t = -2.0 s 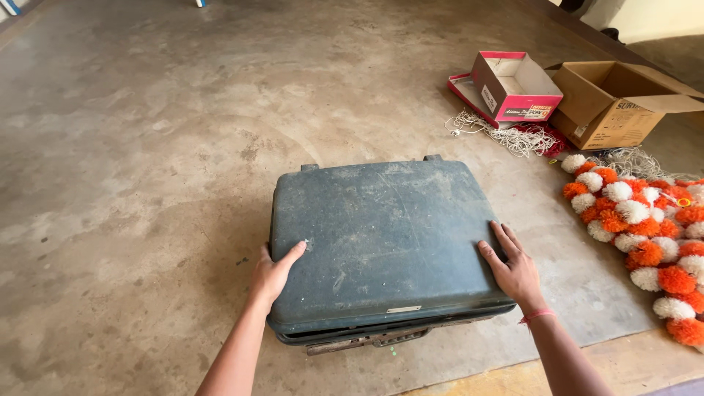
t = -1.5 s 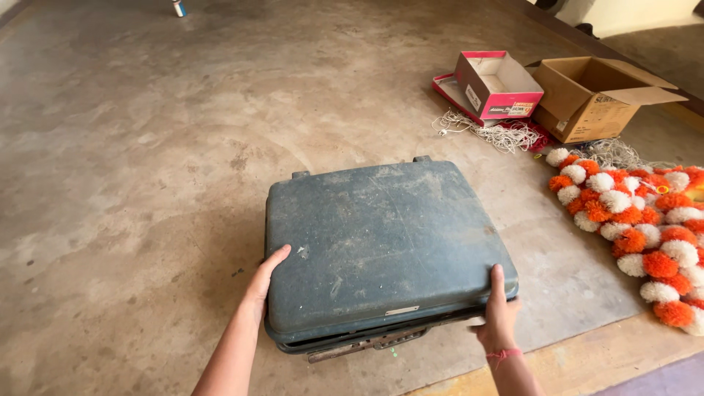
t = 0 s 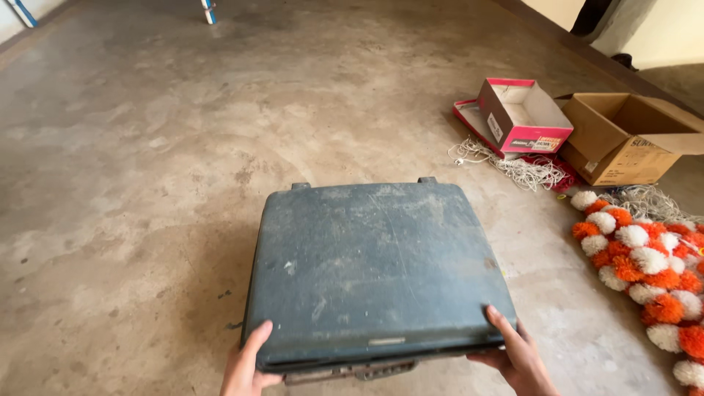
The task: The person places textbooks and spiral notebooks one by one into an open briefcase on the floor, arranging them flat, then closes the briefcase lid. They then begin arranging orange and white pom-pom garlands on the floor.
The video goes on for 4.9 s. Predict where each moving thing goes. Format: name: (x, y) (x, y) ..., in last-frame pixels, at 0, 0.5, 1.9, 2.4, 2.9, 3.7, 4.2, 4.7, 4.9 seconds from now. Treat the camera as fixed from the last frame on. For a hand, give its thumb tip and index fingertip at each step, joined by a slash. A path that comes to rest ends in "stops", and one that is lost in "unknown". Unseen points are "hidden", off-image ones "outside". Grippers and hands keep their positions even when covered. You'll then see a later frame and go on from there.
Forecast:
dark teal hard-shell briefcase: (376, 277) (360, 199) (354, 175) stops
orange and white pom-pom garland: (625, 247) (625, 247) (625, 247) (625, 247) (625, 247) (625, 247) (544, 305) (431, 323) (399, 322)
orange and white pom-pom garland: hidden hidden hidden hidden hidden outside outside (630, 374) (630, 374)
left hand: (265, 328)/(264, 324) (266, 219)/(267, 226) (307, 243)/(304, 253) (371, 318)/(363, 316) (459, 350)/(447, 348) (606, 357)/(581, 345) (605, 349)/(579, 339) (405, 335)/(386, 331) (355, 346)/(332, 349)
right hand: (494, 306)/(490, 310) (452, 212)/(461, 223) (449, 235)/(444, 228) (473, 311)/(464, 302) (539, 363)/(529, 346) outside (587, 367)/(581, 345) (640, 331)/(635, 313) (689, 324)/outside

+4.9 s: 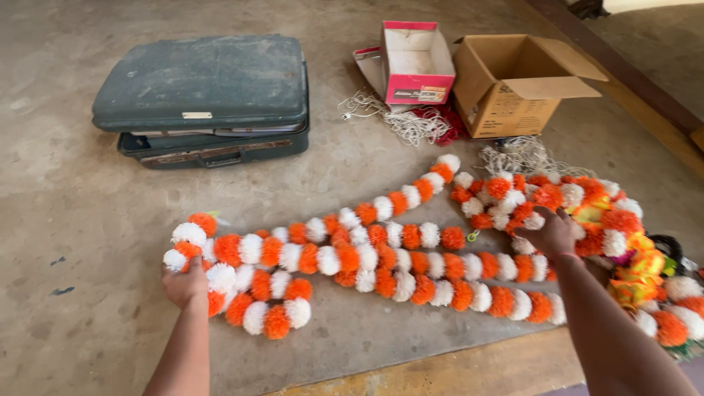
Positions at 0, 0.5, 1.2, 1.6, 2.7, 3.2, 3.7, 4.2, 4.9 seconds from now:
orange and white pom-pom garland: (280, 247) (294, 243) (278, 237) (281, 232) (241, 269) (264, 281) (267, 283) (287, 280) (284, 275)
orange and white pom-pom garland: (412, 262) (412, 262) (378, 252) (394, 243) (379, 263) (425, 263) (389, 264) (439, 245) (416, 256)
left hand: (204, 250)/(187, 255) (274, 238)/(236, 226) (343, 264)/(342, 230) (329, 267)/(311, 227) (115, 274)/(114, 260) (120, 284)/(109, 260) (184, 283)/(191, 278) (111, 299)/(117, 297) (124, 282)/(126, 262)
right hand: (510, 232)/(533, 205) (488, 238)/(533, 204) (341, 256)/(339, 248) (425, 256)/(426, 236) (362, 291)/(372, 278) (484, 285)/(513, 278) (294, 276)/(289, 260) (455, 242)/(472, 246) (250, 306)/(245, 283)

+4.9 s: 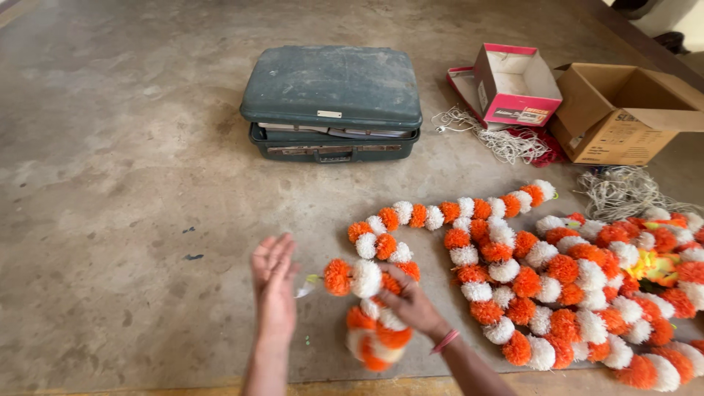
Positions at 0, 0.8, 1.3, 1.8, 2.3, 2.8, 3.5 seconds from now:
orange and white pom-pom garland: (385, 270) (379, 261) (396, 304) (402, 280) (383, 255) (379, 265) (356, 282)
left hand: (286, 253)/(276, 236) (319, 234)/(335, 218) (247, 218)/(252, 209) (279, 316)/(278, 270) (291, 266)/(294, 274) (313, 284)/(325, 275) (346, 307)/(325, 294)
right hand: (374, 293)/(367, 271) (402, 295)/(373, 278) (414, 335)/(413, 301) (433, 280)/(444, 261) (391, 274)/(403, 256) (391, 291)/(396, 267) (383, 306)/(387, 288)

